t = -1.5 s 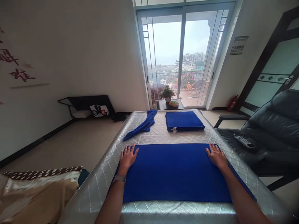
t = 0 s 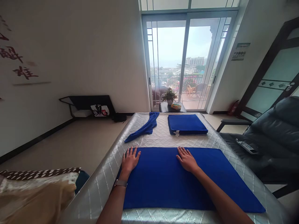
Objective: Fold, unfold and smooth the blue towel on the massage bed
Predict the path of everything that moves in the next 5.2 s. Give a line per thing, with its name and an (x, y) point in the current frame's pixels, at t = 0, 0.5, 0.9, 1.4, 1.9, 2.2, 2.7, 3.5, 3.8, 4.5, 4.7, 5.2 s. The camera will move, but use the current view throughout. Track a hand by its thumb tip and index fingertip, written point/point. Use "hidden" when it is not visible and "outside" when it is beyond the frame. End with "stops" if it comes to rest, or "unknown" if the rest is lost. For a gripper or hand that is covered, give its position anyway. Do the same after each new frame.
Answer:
left hand: (140, 152)/(136, 146) (139, 152)/(136, 147) (139, 152)/(135, 147) (177, 155)/(173, 148) (144, 153)/(141, 146) (140, 152)/(136, 146) (141, 152)/(136, 146) (140, 152)/(136, 146) (139, 152)/(136, 147) (181, 157)/(176, 150) (165, 155)/(162, 148) (140, 153)/(136, 147)
right hand: (177, 155)/(177, 148) (209, 155)/(211, 148) (208, 154)/(211, 148) (209, 154)/(211, 148) (209, 154)/(211, 148) (210, 154)/(211, 148) (174, 155)/(175, 148) (174, 156)/(174, 148) (182, 154)/(183, 147) (201, 154)/(203, 147) unknown

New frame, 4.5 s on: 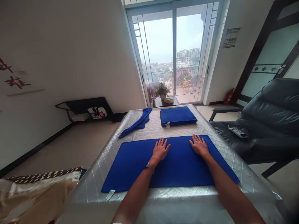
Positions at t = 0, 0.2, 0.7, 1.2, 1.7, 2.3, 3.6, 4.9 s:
large blue towel with white tag: (167, 161) (168, 161) (169, 161) (169, 160) (168, 164) (169, 164) (173, 162) (169, 162)
left hand: (170, 145)/(167, 140) (156, 145)/(154, 139) (134, 146)/(130, 141) unknown

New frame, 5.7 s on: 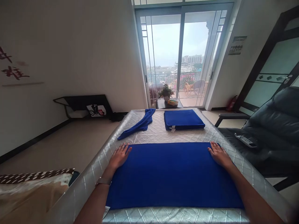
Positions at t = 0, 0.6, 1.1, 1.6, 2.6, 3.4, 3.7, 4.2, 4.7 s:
left hand: (131, 149)/(128, 143) (131, 149)/(128, 143) (130, 147)/(128, 141) (128, 146)/(125, 140) (139, 146)/(134, 140) (130, 146)/(126, 141) (130, 146)/(126, 141) (129, 146)/(125, 141) (136, 144)/(133, 140)
right hand: (209, 149)/(210, 142) (212, 147)/(214, 142) (209, 145)/(212, 140) (206, 144)/(208, 139) (206, 144)/(208, 139) (162, 147)/(165, 140) (171, 147)/(173, 140) (199, 144)/(202, 139) (204, 144)/(208, 139)

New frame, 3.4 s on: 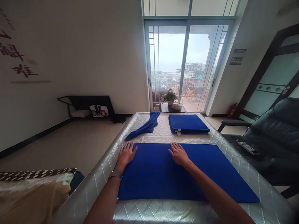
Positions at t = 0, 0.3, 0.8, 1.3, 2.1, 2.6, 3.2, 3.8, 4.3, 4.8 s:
left hand: (137, 147)/(132, 142) (137, 147)/(132, 142) (136, 148)/(132, 143) (144, 146)/(140, 142) (145, 149)/(141, 143) (138, 148)/(133, 143) (138, 148)/(133, 143) (147, 149)/(143, 143) (166, 158)/(162, 149) (129, 163)/(123, 155)
right hand: (170, 150)/(171, 143) (178, 150)/(180, 143) (205, 149)/(207, 143) (210, 148)/(213, 144) (210, 148)/(213, 144) (211, 148)/(212, 143) (173, 152)/(174, 145) (204, 150)/(206, 145) stops

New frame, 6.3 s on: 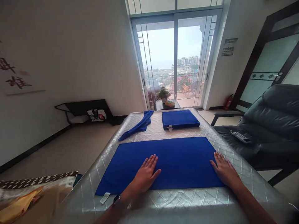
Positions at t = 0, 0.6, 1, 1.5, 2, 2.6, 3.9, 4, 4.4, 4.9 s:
left hand: (159, 171)/(157, 158) (118, 178)/(117, 167) (119, 178)/(117, 166) (120, 178)/(117, 167) (118, 180)/(117, 168) (164, 173)/(161, 159) (117, 179)/(116, 168) (117, 178)/(115, 168) (116, 180)/(117, 170) (132, 169)/(127, 160)
right hand: (211, 163)/(214, 154) (212, 163)/(214, 154) (208, 160)/(207, 151) (157, 167)/(160, 155) (212, 166)/(215, 157) (216, 168)/(216, 159) (166, 166)/(166, 156) (159, 168)/(161, 156) (187, 163)/(188, 154) (209, 161)/(210, 152)

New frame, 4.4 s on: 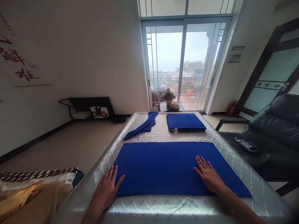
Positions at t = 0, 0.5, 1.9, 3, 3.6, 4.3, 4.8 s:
left hand: (121, 180)/(122, 170) (138, 170)/(132, 160) (124, 168)/(118, 159) (178, 159)/(175, 150) (145, 159)/(140, 151) (129, 159)/(124, 153) (170, 151)/(167, 144)
right hand: (195, 169)/(195, 158) (217, 168)/(217, 159) (183, 164)/(182, 155) (172, 161)/(172, 151) (173, 158)/(175, 150) (207, 156)/(208, 149) (210, 155)/(211, 149)

